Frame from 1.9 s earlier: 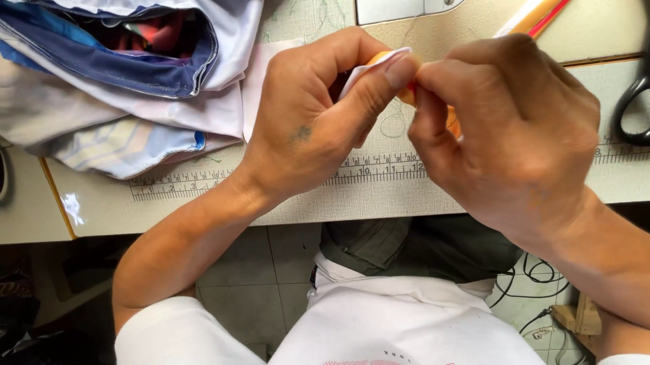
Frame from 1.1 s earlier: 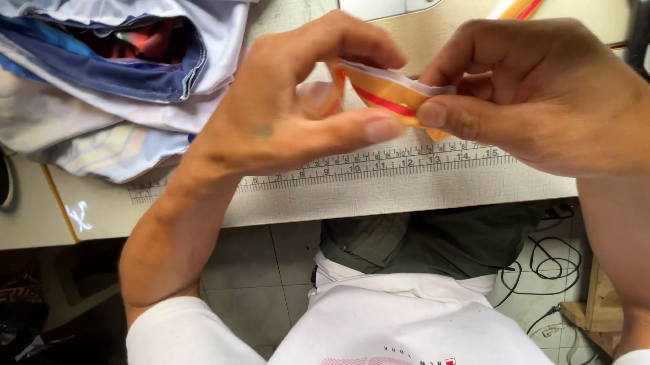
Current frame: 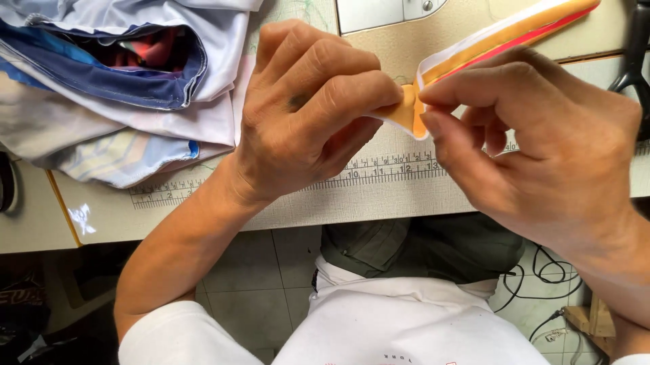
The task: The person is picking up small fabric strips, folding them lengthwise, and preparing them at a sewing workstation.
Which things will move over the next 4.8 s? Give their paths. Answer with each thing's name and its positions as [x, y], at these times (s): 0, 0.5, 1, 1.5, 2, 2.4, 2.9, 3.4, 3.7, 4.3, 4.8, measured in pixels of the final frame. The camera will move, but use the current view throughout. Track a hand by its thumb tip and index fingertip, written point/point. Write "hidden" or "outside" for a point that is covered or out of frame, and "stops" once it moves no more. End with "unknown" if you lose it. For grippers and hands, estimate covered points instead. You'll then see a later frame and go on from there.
orange fabric strip with red stripe and white edge: [411, 106] [399, 100] [390, 100] [404, 100] [396, 98] [423, 106] [406, 107] [409, 110] [385, 101] [389, 105] [402, 98]
left hand: [385, 88]/[392, 90] [380, 96]/[383, 94] [372, 97]/[372, 93] [369, 104]/[369, 102] [364, 101]/[365, 97] [384, 111]/[389, 118] [378, 95]/[381, 105] [376, 109]/[393, 109] [374, 119]/[382, 103] [378, 95]/[378, 78] [380, 96]/[386, 90]
right hand: [434, 96]/[439, 93] [434, 91]/[426, 102] [411, 96]/[415, 96] [455, 84]/[450, 78] [379, 143]/[408, 66] [450, 94]/[452, 92] [433, 107]/[444, 96] [469, 89]/[442, 53] [424, 117]/[418, 105] [423, 100]/[432, 92] [440, 81]/[421, 90]

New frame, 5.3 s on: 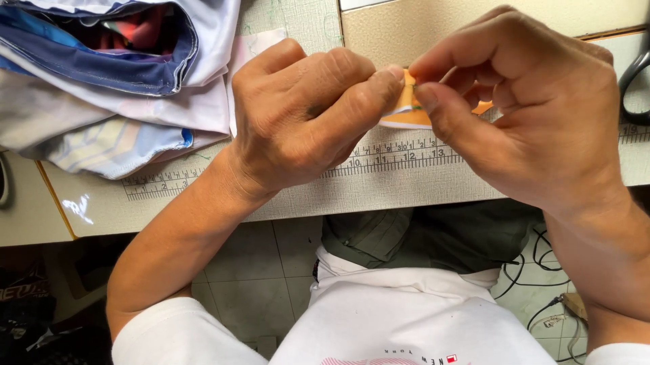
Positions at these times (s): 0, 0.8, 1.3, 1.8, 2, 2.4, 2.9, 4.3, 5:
orange fabric strip with red stripe and white edge: [406, 96] [406, 95] [416, 85] [415, 85] [423, 86] [400, 56] [368, 45] [394, 84] [384, 72]
left hand: [377, 82]/[394, 76] [384, 75]/[390, 80] [396, 79]/[396, 88] [394, 80]/[396, 82] [397, 82]/[398, 83] [314, 42]/[300, 45] [329, 70]/[350, 17] [386, 66]/[398, 85] [375, 45]/[385, 75]
right hand: [417, 79]/[427, 68] [500, 66]/[484, 66] [454, 64]/[451, 73] [444, 103]/[454, 49] [467, 80]/[478, 63] [520, 53]/[514, 58] [427, 69]/[422, 45] [428, 58]/[421, 66] [500, 63]/[502, 66]

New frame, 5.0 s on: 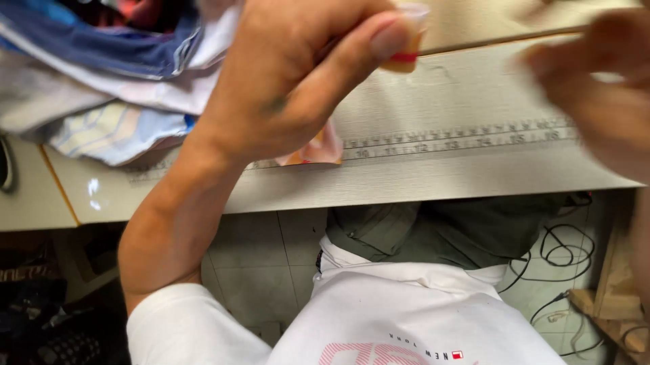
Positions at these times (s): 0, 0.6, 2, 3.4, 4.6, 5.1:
orange fabric strip with red stripe and white edge: [404, 56] [372, 88] [401, 72] [417, 68] [396, 61] [385, 48]
left hand: [397, 24]/[404, 59] [354, 160]/[386, 57] [398, 69]/[398, 59] [400, 37]/[382, 98] [384, 19]/[362, 97] outside/[390, 78]
right hand: [527, 49]/[529, 51] [442, 115]/[444, 111] [482, 75]/[472, 56] [495, 39]/[526, 14] [430, 19]/[430, 46] [492, 37]/[502, 18]

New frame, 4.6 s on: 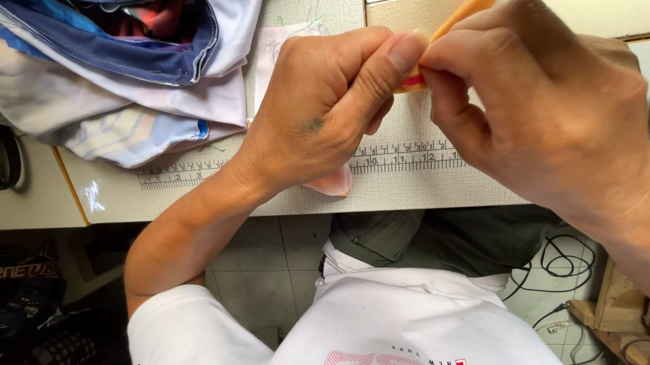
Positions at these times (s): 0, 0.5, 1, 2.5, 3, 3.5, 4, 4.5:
orange fabric strip with red stripe and white edge: [414, 77] [406, 65] [399, 59] [425, 77] [413, 67] [436, 79] [430, 79] [407, 86]
left hand: [409, 40]/[380, 110] [390, 21]/[408, 92] [374, 23]/[390, 60] [405, 50]/[414, 59] [378, 63]/[382, 58] [414, 58]/[406, 62] [398, 59]/[411, 67] [388, 78]/[393, 67]
right hand: [446, 37]/[446, 62] [503, 54]/[513, 37] [559, 53]/[569, 26] [459, 50]/[452, 59] [536, 63]/[522, 64] [478, 78]/[490, 73] [448, 84]/[463, 46] [457, 75]/[471, 76]

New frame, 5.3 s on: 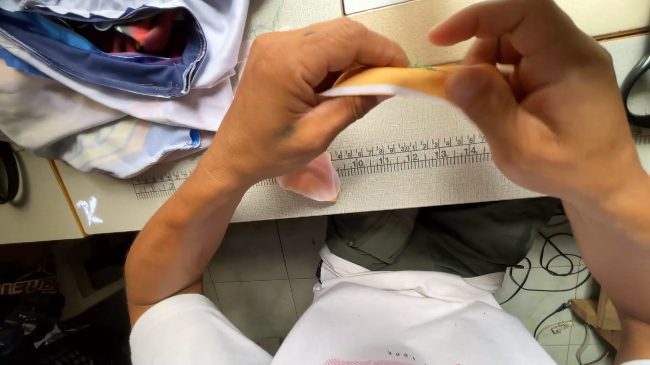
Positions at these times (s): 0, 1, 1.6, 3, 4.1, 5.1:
orange fabric strip with red stripe and white edge: [396, 81] [394, 59] [400, 82] [402, 93] [395, 90] [402, 85]
left hand: [373, 83]/[400, 71] [389, 63]/[359, 116] [383, 69]/[373, 118] [380, 82]/[386, 129] [372, 88]/[340, 98] [395, 80]/[389, 72]
right hand: [451, 83]/[444, 45] [423, 43]/[423, 54] [428, 76]/[445, 51] [452, 64]/[463, 79] [493, 79]/[508, 62] [436, 77]/[429, 86]

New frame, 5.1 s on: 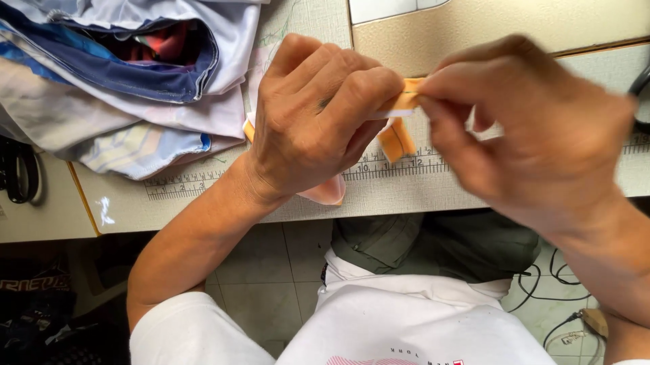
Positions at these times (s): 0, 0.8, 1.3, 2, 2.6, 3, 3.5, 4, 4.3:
orange fabric strip with red stripe and white edge: [404, 95] [409, 90] [413, 102] [398, 81] [412, 101] [394, 82] [416, 109] [368, 37] [366, 80]
left hand: [396, 92]/[391, 84] [398, 92]/[388, 92] [388, 83]/[394, 93] [384, 71]/[370, 88] [386, 76]/[390, 88] [370, 63]/[363, 91] [378, 75]/[385, 102] [341, 59]/[342, 54] [360, 94]/[382, 53]
right hand: [437, 88]/[430, 97] [477, 79]/[463, 72] [435, 77]/[442, 91] [516, 93]/[521, 68] [472, 123]/[476, 120] [492, 89]/[518, 92] [435, 108]/[443, 111] [496, 99]/[503, 114] [387, 116]/[421, 19]

